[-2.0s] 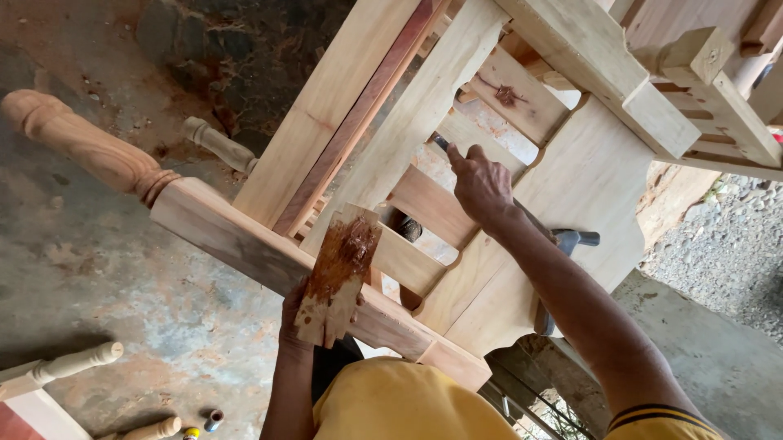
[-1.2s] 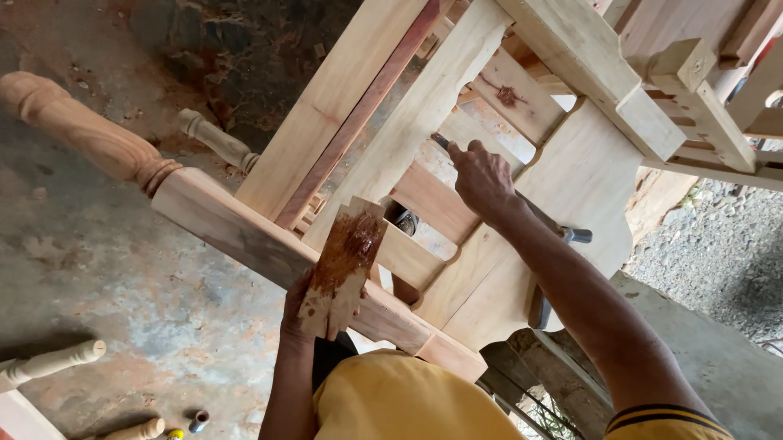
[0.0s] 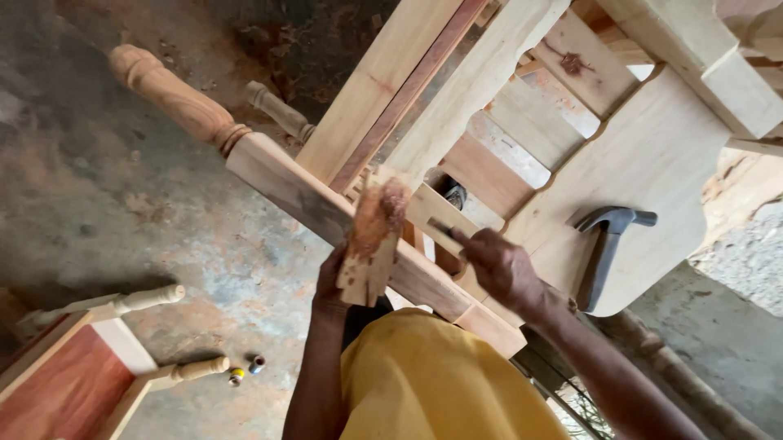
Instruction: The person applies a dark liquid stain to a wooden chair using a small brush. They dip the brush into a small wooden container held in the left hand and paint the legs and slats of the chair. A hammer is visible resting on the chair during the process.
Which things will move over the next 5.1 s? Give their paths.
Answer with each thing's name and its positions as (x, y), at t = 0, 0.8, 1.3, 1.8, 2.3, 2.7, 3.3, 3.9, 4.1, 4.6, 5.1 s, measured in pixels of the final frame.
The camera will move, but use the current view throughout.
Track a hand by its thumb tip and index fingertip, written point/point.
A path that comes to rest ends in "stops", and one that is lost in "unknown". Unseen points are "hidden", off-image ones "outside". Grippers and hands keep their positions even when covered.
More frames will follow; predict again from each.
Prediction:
small wooden board smeared with brown paste: (373, 238) (380, 239) (380, 239) (315, 241) (319, 246) (317, 247) (316, 251) (306, 254) (304, 254) (299, 253) (282, 257)
dark-handled chisel: (502, 263) (477, 274) (470, 281) (472, 248) (470, 233) (473, 234) (482, 238) (477, 254) (457, 253) (455, 250) (441, 250)
left hand: (339, 244)/(365, 229) (366, 249)/(370, 224) (365, 250)/(371, 227) (285, 259)/(301, 232) (292, 263)/(308, 235) (290, 264)/(305, 237) (289, 266)/(305, 238) (277, 272)/(296, 242) (275, 272)/(294, 242) (269, 273)/(288, 243) (251, 277)/(271, 245)
right hand: (470, 245)/(451, 228) (438, 256)/(426, 231) (435, 265)/(417, 249) (452, 235)/(437, 210) (448, 217)/(434, 197) (449, 221)/(434, 195) (452, 224)/(439, 197) (444, 237)/(432, 220) (430, 242)/(419, 220) (420, 242)/(416, 218) (414, 243)/(419, 219)

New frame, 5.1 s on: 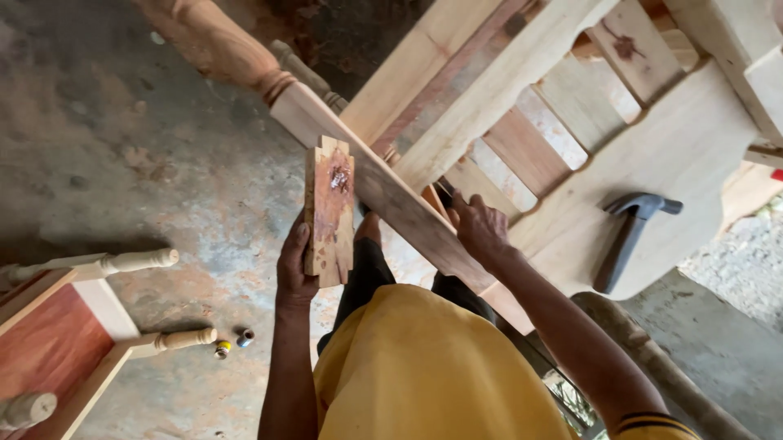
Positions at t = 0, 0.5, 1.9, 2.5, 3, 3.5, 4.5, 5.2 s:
small wooden board smeared with brown paste: (330, 211) (340, 217) (362, 249) (338, 270) (339, 266) (341, 266) (344, 267) (346, 262)
dark-handled chisel: (477, 224) (469, 234) (480, 205) (446, 88) (448, 95) (456, 102) (466, 136) (459, 167)
left hand: (301, 226)/(318, 199) (304, 228)/(329, 211) (347, 264)/(345, 243) (323, 284)/(323, 267) (327, 279)/(326, 264) (330, 280)/(327, 264) (333, 280)/(329, 264) (335, 276)/(332, 260)
right hand: (452, 214)/(457, 191) (447, 228)/(424, 204) (451, 204)/(424, 198) (413, 132)/(394, 136) (412, 136)/(397, 139) (420, 138)/(397, 134) (422, 151)/(404, 138) (426, 164)/(401, 150)

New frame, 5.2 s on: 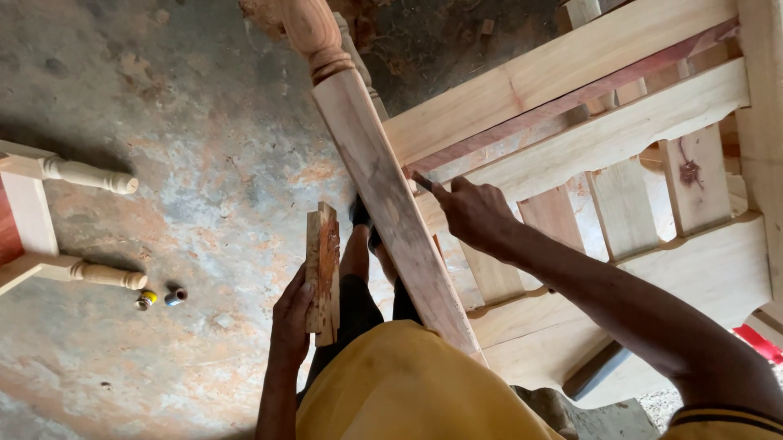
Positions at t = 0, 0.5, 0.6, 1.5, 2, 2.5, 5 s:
small wooden board smeared with brown paste: (324, 274) (319, 277) (320, 276) (318, 278) (318, 276) (322, 272) (230, 292)
dark-handled chisel: (483, 222) (486, 224) (506, 190) (495, 143) (508, 187) (490, 213) (366, 430)
left hand: (307, 287)/(309, 265) (302, 288)/(305, 266) (304, 288)/(305, 267) (304, 287)/(306, 268) (305, 286)/(306, 266) (309, 284)/(310, 264) (168, 318)/(218, 304)
right hand: (450, 206)/(429, 180) (453, 198)/(439, 184) (464, 187)/(441, 172) (451, 169)/(424, 158) (459, 191)/(447, 168) (442, 202)/(437, 178) (378, 398)/(397, 362)

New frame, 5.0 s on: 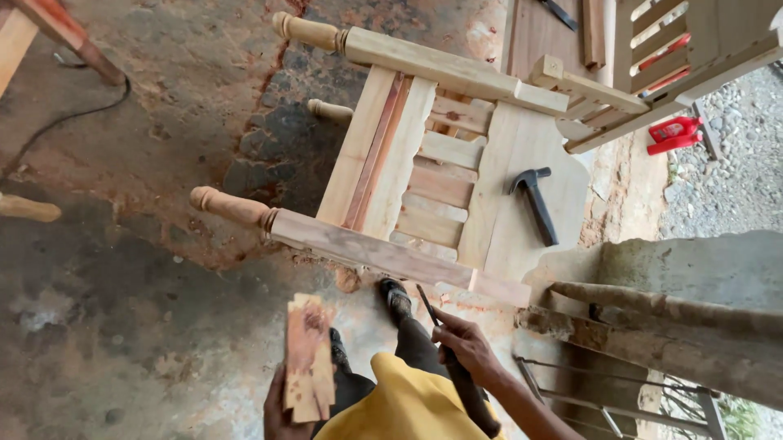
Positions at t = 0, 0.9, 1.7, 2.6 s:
small wooden board smeared with brown paste: (310, 357) (343, 339) (347, 336) (358, 320)
dark-handled chisel: (455, 361) (448, 331) (444, 337) (421, 334)
left hand: (287, 395)/(311, 376) (331, 350)/(334, 324) (339, 345)/(338, 318) (346, 327)/(351, 307)
right hand: (437, 330)/(431, 308) (413, 330)/(386, 310) (405, 328)/(385, 311) (404, 326)/(396, 307)

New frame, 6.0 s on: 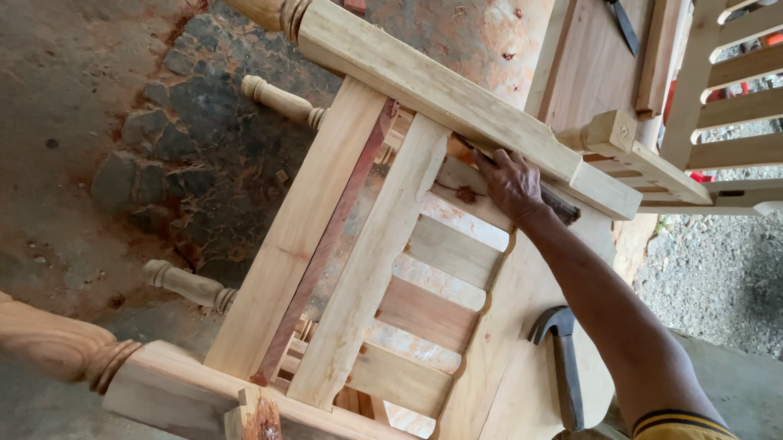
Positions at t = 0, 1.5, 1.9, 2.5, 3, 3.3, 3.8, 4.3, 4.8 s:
dark-handled chisel: (516, 178) (494, 180) (491, 188) (504, 373) outside outside outside outside outside
right hand: (492, 170)/(474, 151) (467, 188)/(470, 155) (462, 191)/(467, 159) (484, 359)/(479, 318) outside outside outside outside outside

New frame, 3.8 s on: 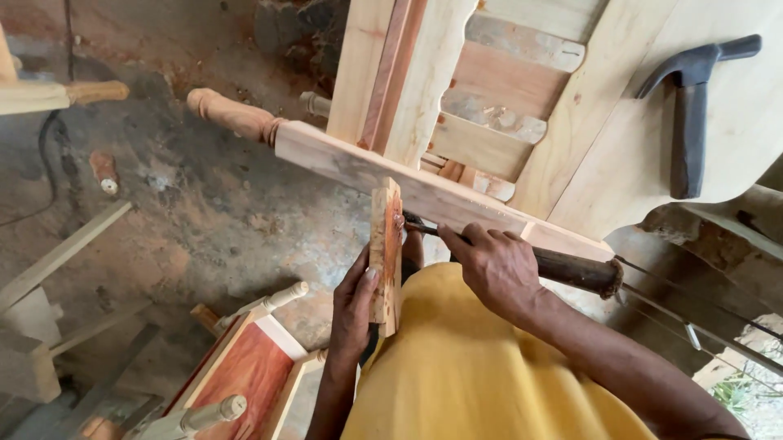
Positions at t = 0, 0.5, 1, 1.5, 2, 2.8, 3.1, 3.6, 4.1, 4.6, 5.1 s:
small wooden board smeared with brown paste: (387, 257) (381, 260) (396, 243) (355, 243) (366, 240) (369, 237) (372, 232) (368, 232) (363, 240) (360, 244) (374, 246)
dark-handled chisel: (511, 253) (492, 260) (513, 229) (516, 194) (495, 195) (495, 194) (501, 186) (501, 161) (488, 142) (502, 118) (562, 212)
left hand: (372, 273)/(375, 244) (371, 276)/(372, 244) (382, 254)/(389, 224) (338, 252)/(339, 239) (354, 252)/(356, 235) (358, 247)/(356, 230) (363, 243)/(361, 224) (358, 242)/(356, 225) (355, 253)/(353, 234) (354, 258)/(352, 240) (337, 251)/(385, 243)
right hand: (470, 253)/(445, 227) (452, 258)/(426, 235) (473, 238)/(446, 221) (481, 189)/(465, 173) (471, 196)/(448, 175) (465, 187)/(446, 177) (471, 181)/(450, 179) (461, 173)/(454, 173) (445, 169)/(454, 173) (467, 144)/(464, 150) (549, 191)/(531, 176)

